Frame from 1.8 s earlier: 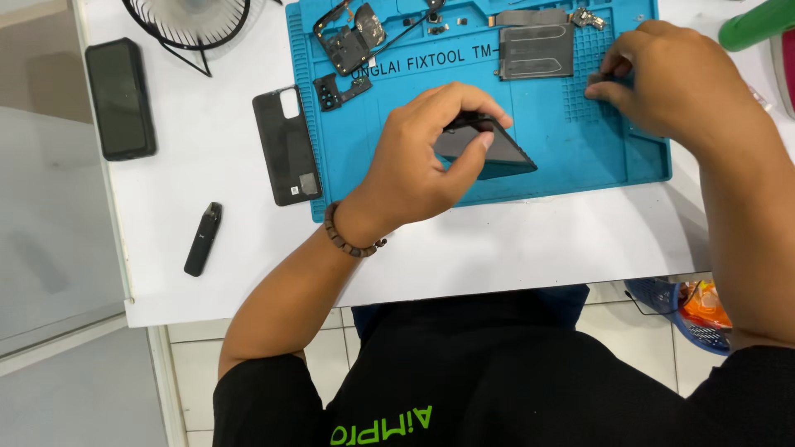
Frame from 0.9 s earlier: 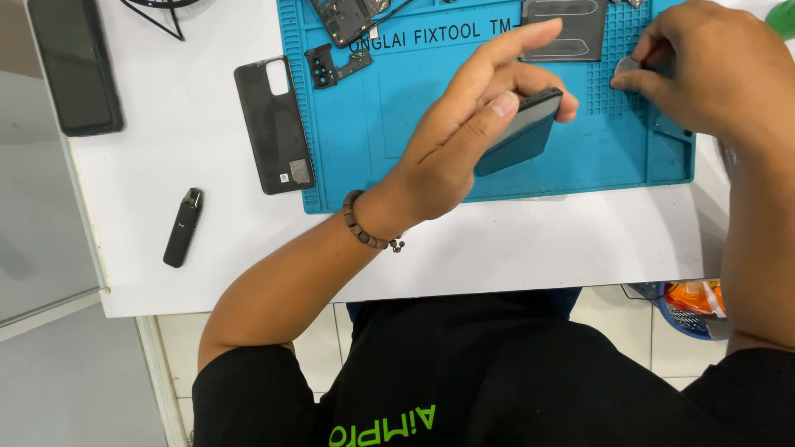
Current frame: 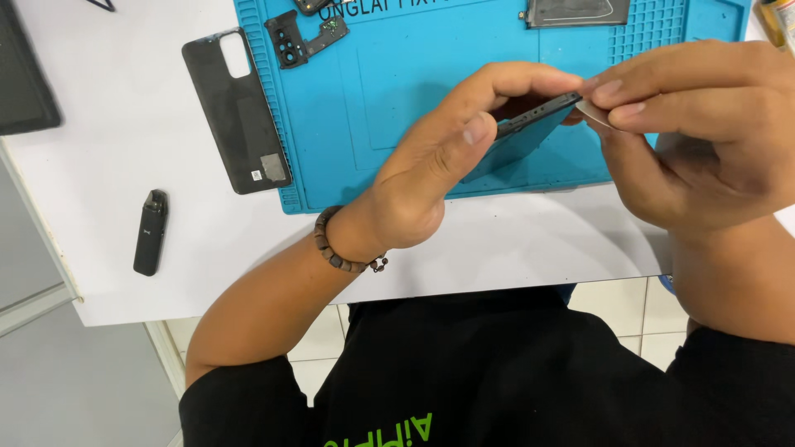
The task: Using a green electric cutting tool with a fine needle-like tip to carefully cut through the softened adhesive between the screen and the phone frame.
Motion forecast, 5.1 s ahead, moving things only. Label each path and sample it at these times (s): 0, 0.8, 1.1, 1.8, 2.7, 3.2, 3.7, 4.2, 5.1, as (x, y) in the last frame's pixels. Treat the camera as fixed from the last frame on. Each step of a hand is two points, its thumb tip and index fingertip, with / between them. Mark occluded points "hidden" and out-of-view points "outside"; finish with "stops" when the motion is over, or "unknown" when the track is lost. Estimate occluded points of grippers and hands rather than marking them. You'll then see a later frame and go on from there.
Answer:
phone mid-frame: (522, 134) (533, 130) (539, 134) (553, 176) (590, 217) (598, 227) (603, 225) (598, 219) (595, 225)
phone screen panel: (522, 143) (534, 134) (540, 137) (554, 180) (591, 221) (600, 234) (611, 239) hidden hidden
silver opening pick: (594, 114) (592, 118) (590, 123) hidden hidden hidden (614, 242) (607, 258) hidden
left hand: (482, 119)/(568, 82) (493, 139)/(569, 99) (499, 151)/(569, 108) (516, 186)/(592, 144) (582, 228)/(585, 234) (581, 270)/(587, 254) (604, 254)/(582, 258) (623, 277)/(577, 269) (625, 289)/(577, 274)
right hand: (594, 92)/(635, 110) (606, 98)/(625, 128) (616, 132)/(603, 134) (610, 159)/(615, 150) (633, 197)/(621, 216) (647, 220)/(624, 237) (632, 228)/(635, 238) (625, 249)/(632, 252) (628, 250)/(615, 246)

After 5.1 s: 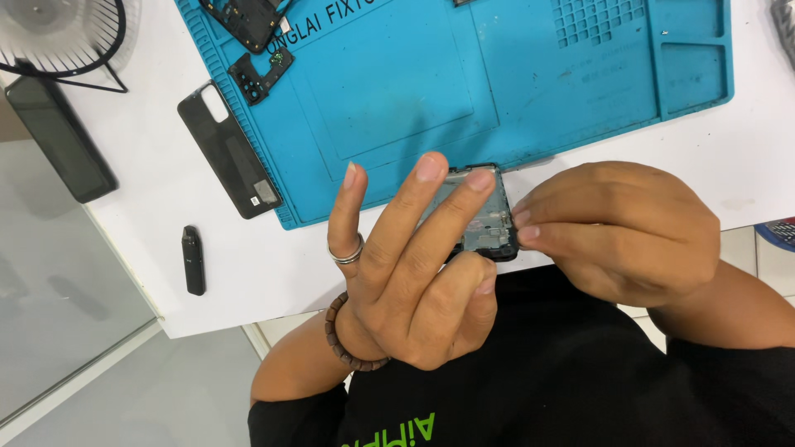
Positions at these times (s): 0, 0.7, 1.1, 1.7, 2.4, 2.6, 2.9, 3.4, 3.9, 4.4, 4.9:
phone mid-frame: (470, 219) (476, 215) (480, 218) (444, 239) (422, 253) (407, 257) (398, 241) (381, 193) (396, 214) (422, 189) (429, 180)
phone screen panel: hidden hidden hidden hidden hidden hidden hidden (391, 188) (400, 211) (424, 184) (432, 174)
left hand: (481, 285)/(474, 268) (480, 286)/(477, 269) (483, 288)/(476, 270) (434, 294)/(456, 245) (378, 290)/(488, 230) (374, 290)/(477, 234) (393, 275)/(439, 195) (423, 232)/(379, 154) (425, 225)/(392, 222) (433, 233)/(431, 214) (435, 242)/(429, 218)
right hand: (544, 233)/(528, 231) (548, 215)/(529, 217) (544, 212)/(526, 216) (526, 256)/(511, 248) (464, 245)/(437, 262) (446, 254)/(420, 270) (442, 243)/(425, 257) (432, 218)/(420, 226) (468, 201)/(467, 216) (490, 195)/(488, 203) (487, 189)/(486, 198)

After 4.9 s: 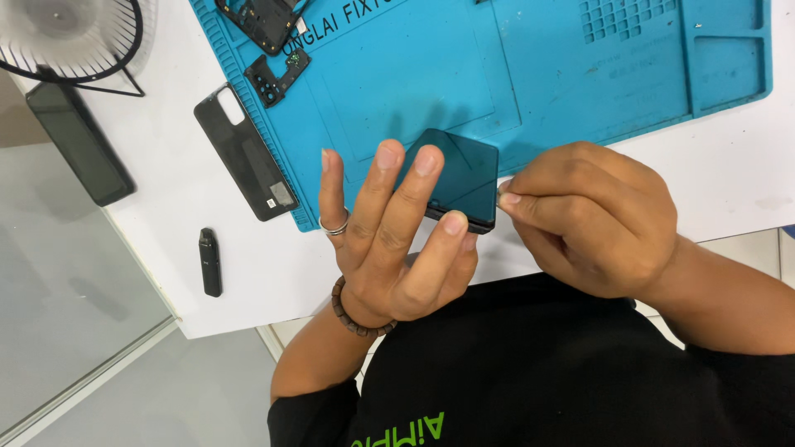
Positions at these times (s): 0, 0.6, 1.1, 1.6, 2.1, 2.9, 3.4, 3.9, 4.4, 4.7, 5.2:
phone mid-frame: (455, 184) (459, 182) (462, 189) (455, 192) (422, 201) (411, 199) (392, 204) (371, 210) (402, 156) (403, 155) (417, 147)
phone screen panel: (457, 178) (460, 175) (463, 181) (458, 183) (433, 187) (426, 189) (411, 196) (387, 202) (419, 154) (419, 151) (429, 146)
silver opening pick: (503, 187) (506, 179) (505, 186) (504, 193) (494, 182) (473, 161) (453, 139) hidden hidden hidden hidden
left hand: (461, 246)/(456, 222) (469, 243)/(463, 218) (471, 246)/(459, 223) (478, 250)/(456, 219) (475, 246)/(439, 218) (439, 244)/(366, 165) (422, 251)/(364, 168) (381, 233)/(373, 201) (357, 172)/(385, 166) (363, 170)/(378, 161) (385, 187)/(393, 152)
right hand: (512, 192)/(511, 201) (516, 180)/(517, 193) (511, 156)/(536, 187) (514, 200)/(521, 209) (487, 234)/(496, 242) (489, 135)/(482, 154) (499, 70)/(449, 132) (493, 58)/(424, 112) (467, 71)/(461, 79) (485, 76)/(505, 57) (502, 89)/(503, 102)

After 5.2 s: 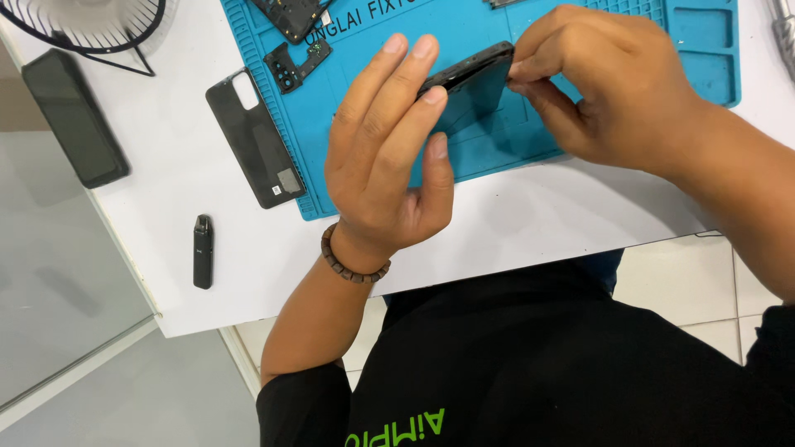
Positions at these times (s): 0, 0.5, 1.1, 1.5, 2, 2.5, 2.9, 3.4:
phone mid-frame: (465, 94) (456, 78) (444, 77) (423, 78) (419, 67) (350, 74) (357, 80) (333, 96)
phone screen panel: (468, 102) (472, 108) (467, 124) (492, 164) (488, 193) (485, 170) (472, 146) (472, 142)
silver opening pick: hidden (527, 81) (533, 64) (538, 53) stops
left hand: (428, 136)/(442, 97) (441, 146)/(438, 125) (455, 173)/(443, 134) (430, 149)/(363, 57) (410, 100)/(378, 41) (326, 84)/(261, 46) (328, 79)/(253, 34) (308, 79)/(290, 60)
right hand: (522, 70)/(525, 79) (544, 73)/(548, 76) (498, 128)/(498, 69) (503, 149)/(498, 142) (521, 182)/(510, 182) (520, 166)/(514, 176) (504, 145)/(497, 158) (474, 220)/(523, 111)

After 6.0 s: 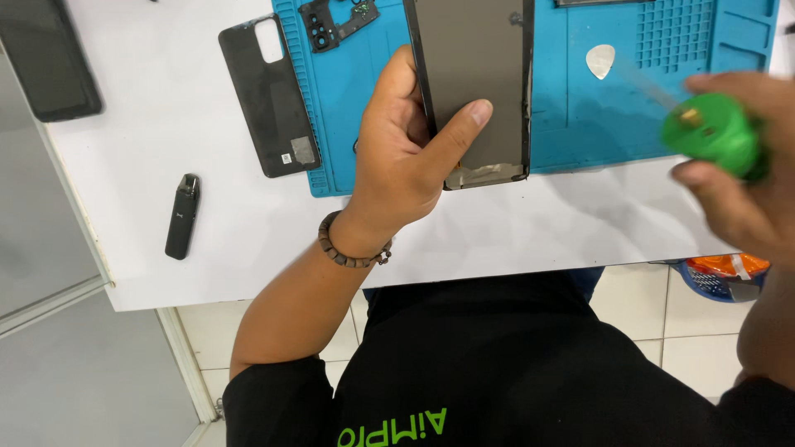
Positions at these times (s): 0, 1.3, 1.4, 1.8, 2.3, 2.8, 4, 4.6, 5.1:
phone screen panel: (475, 77) (459, 78) (457, 77) (447, 76) (451, 79) (450, 78) (461, 74) (463, 74) (484, 81)
green electric needle tool: (717, 134) (642, 161) (636, 160) (621, 158) (616, 156) (609, 155) (639, 162) (638, 164) (643, 144)
left hand: (479, 108)/(466, 56) (458, 99)/(440, 78) (460, 99)/(439, 79) (457, 103)/(433, 56) (464, 106)/(438, 50) (462, 104)/(438, 53) (461, 107)/(437, 96) (462, 106)/(444, 86) (475, 121)/(465, 82)
right hand: (686, 176)/(702, 80) (623, 181)/(623, 137) (620, 180)/(617, 136) (605, 178)/(608, 134) (602, 175)/(609, 132) (598, 171)/(601, 131) (621, 182)/(634, 125) (621, 186)/(632, 130) (626, 166)/(632, 116)

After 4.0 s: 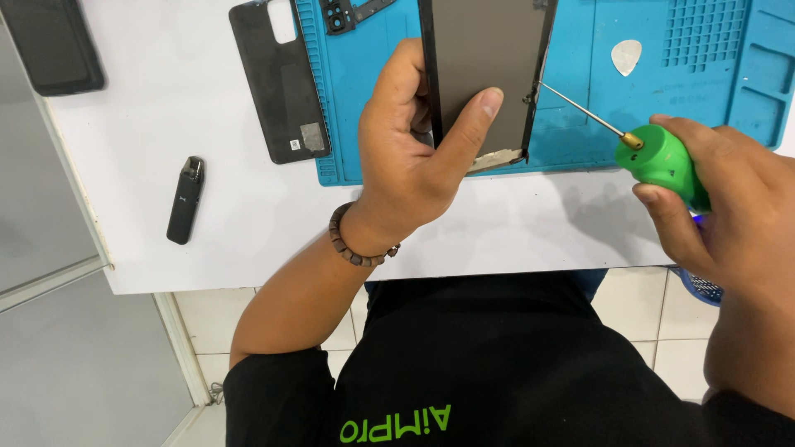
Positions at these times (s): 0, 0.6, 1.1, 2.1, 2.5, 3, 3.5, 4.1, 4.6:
phone screen panel: (484, 62) (487, 63) (510, 72) (519, 73) (530, 79) (541, 81) (562, 91) (483, 71) (489, 76)
green electric needle tool: (662, 163) (661, 165) (669, 144) (667, 130) (684, 120) (688, 124) (744, 117) (635, 176) (637, 170)
left hand: (490, 96)/(464, 83) (490, 95)/(472, 73) (503, 112)/(494, 70) (509, 115)/(500, 88) (515, 121)/(509, 87) (518, 128)/(520, 85) (526, 141)/(528, 94) (484, 107)/(470, 82) (488, 110)/(474, 88)
right hand: (643, 183)/(659, 124) (642, 186)/(657, 130) (650, 166)/(658, 115) (648, 148)/(656, 106) (667, 140)/(674, 94) (670, 144)/(676, 103) (722, 148)/(725, 92) (623, 193)/(623, 154) (625, 188)/(628, 147)

